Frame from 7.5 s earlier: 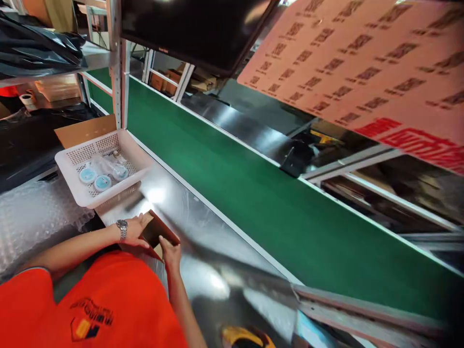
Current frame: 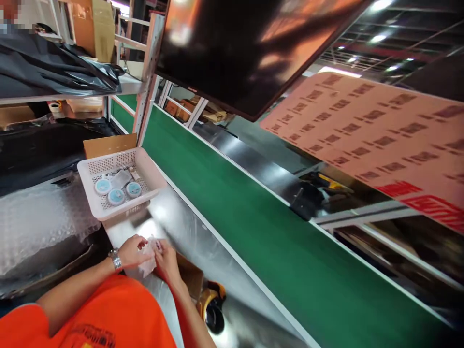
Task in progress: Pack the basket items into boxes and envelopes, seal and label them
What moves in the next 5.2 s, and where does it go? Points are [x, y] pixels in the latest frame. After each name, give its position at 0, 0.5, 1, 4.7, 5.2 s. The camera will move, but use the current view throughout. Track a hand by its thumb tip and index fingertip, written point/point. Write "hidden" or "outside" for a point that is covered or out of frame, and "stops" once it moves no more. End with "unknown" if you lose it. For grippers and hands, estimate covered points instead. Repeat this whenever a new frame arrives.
small clear bubble pouch: [148, 257] [135, 250] [131, 249] [145, 234] [142, 235]
round tin with blue label: [116, 197] [116, 197] [116, 197] [139, 232] hidden
left hand: [150, 255]/[149, 246] [126, 238]/[133, 236] [131, 241]/[134, 246] [138, 231]/[140, 231] [141, 230]/[141, 233]
right hand: [153, 243]/[151, 245] [146, 221]/[145, 215] [138, 197]/[139, 190] [136, 200]/[133, 199] [108, 192]/[109, 176]

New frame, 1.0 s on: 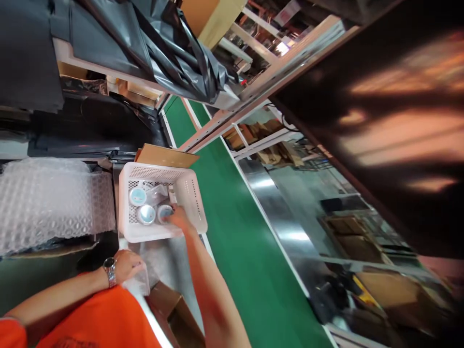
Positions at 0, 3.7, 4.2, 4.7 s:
small clear bubble pouch: [141, 276] [158, 262] [154, 262] [151, 265]
round tin with blue label: [146, 215] [156, 262] hidden hidden
round tin with blue label: [138, 197] [138, 197] [141, 192] [163, 263]
left hand: [143, 266]/[143, 271] [150, 254]/[152, 254] [153, 254]/[151, 255] [157, 245]/[157, 250]
right hand: [164, 218]/[168, 209] [169, 230]/[164, 224] [139, 203]/[145, 183] [155, 260]/[154, 257]

